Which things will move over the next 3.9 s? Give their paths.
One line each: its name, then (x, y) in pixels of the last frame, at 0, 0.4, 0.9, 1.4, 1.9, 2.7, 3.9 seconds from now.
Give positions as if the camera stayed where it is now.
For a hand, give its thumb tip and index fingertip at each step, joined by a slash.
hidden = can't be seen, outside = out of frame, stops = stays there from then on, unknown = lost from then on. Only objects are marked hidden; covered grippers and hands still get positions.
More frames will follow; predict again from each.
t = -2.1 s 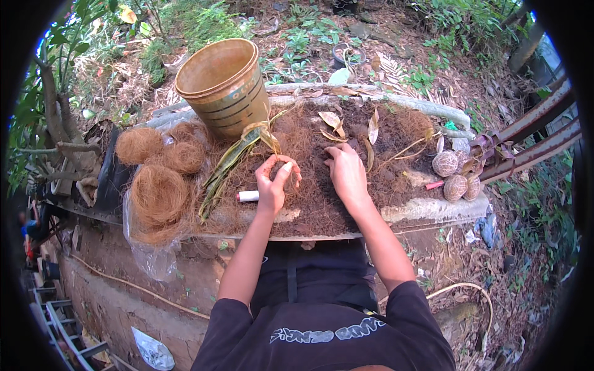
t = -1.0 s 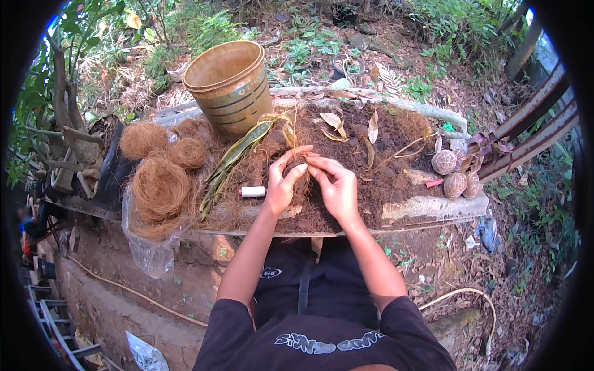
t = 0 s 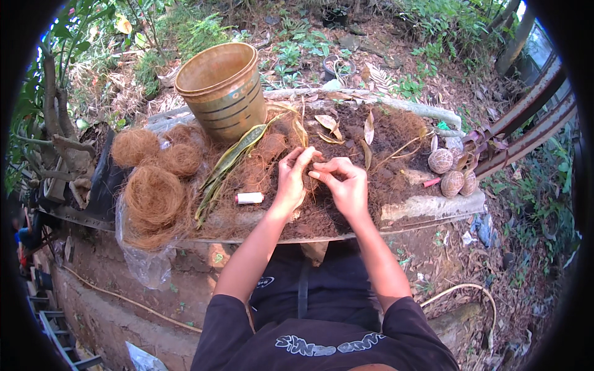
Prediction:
left hand: (311, 154)/(316, 154) (313, 158)/(314, 156) (305, 158)/(315, 159) (298, 154)/(311, 154) (302, 159)/(309, 156) (310, 147)/(319, 153) (310, 148)/(321, 147)
right hand: (315, 177)/(317, 165) (305, 179)/(314, 147) (303, 196)/(314, 158) (309, 188)/(305, 168) (302, 184)/(305, 171) (315, 189)/(319, 167) (319, 182)/(321, 161)

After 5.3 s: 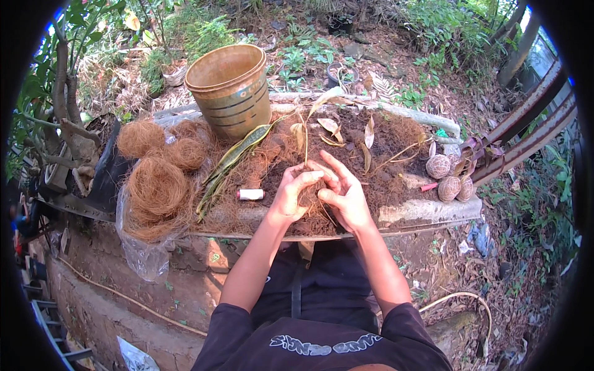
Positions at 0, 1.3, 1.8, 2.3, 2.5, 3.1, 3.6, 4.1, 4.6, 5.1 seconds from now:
left hand: (316, 173)/(325, 179) (305, 163)/(314, 170) (300, 161)/(308, 169) (303, 160)/(306, 163) (306, 162)/(309, 167) (307, 162)/(315, 168) (313, 165)/(320, 170) (314, 166)/(315, 171) (305, 158)/(315, 167) (301, 163)/(316, 168)
right hand: (316, 194)/(320, 154) (305, 194)/(322, 164) (306, 190)/(318, 158) (303, 202)/(315, 169) (305, 205)/(314, 169) (323, 205)/(321, 195) (327, 212)/(313, 202) (318, 210)/(314, 203) (308, 205)/(315, 177) (309, 203)/(318, 179)

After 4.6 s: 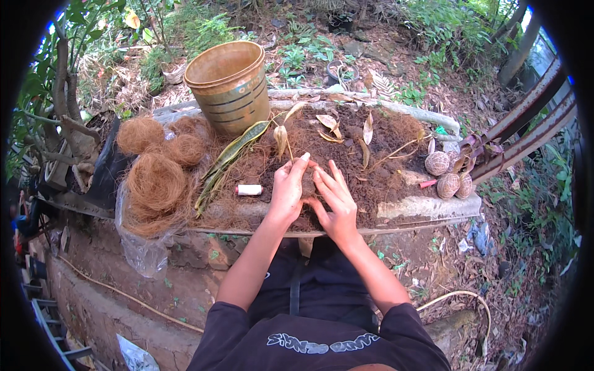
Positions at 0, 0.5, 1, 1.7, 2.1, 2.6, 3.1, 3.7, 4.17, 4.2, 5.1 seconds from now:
left hand: (304, 154)/(313, 163) (300, 159)/(315, 165) (281, 145)/(312, 149) (292, 160)/(305, 149) (289, 162)/(302, 156) (289, 168)/(308, 162) (285, 164)/(308, 160) (295, 169)/(305, 166) (293, 170)/(310, 172) (295, 171)/(311, 173) (288, 164)/(299, 164)
right hand: (307, 201)/(313, 173) (307, 199)/(317, 175) (322, 186)/(328, 164) (312, 192)/(320, 168) (305, 192)/(309, 168) (301, 196)/(313, 171) (298, 200)/(304, 170) (305, 205)/(308, 168) (313, 172)/(317, 149) (311, 171)/(315, 150) (306, 200)/(306, 175)

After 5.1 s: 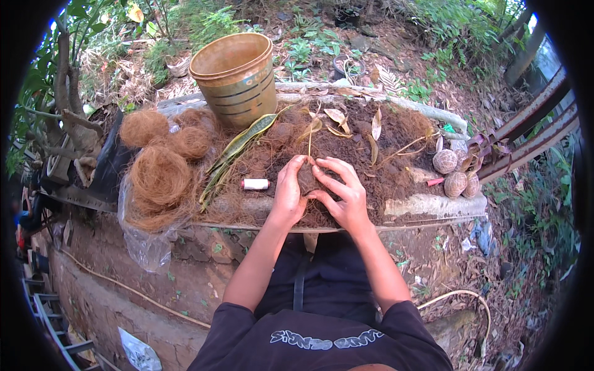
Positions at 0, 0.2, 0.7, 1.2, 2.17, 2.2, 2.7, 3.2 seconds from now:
soil ball with a wilted plant: (307, 177) (307, 176) (300, 168) (290, 163) (292, 164) stops
left hand: (296, 158)/(307, 158) (297, 155)/(308, 161) (290, 144)/(302, 151) (281, 145)/(293, 149) stops
right hand: (313, 195)/(314, 169) (309, 196)/(313, 171) (312, 184)/(305, 161) (326, 168)/(332, 157) (322, 198)/(313, 179) (322, 201)/(314, 182) (333, 200)/(325, 188) (341, 174)/(335, 167)

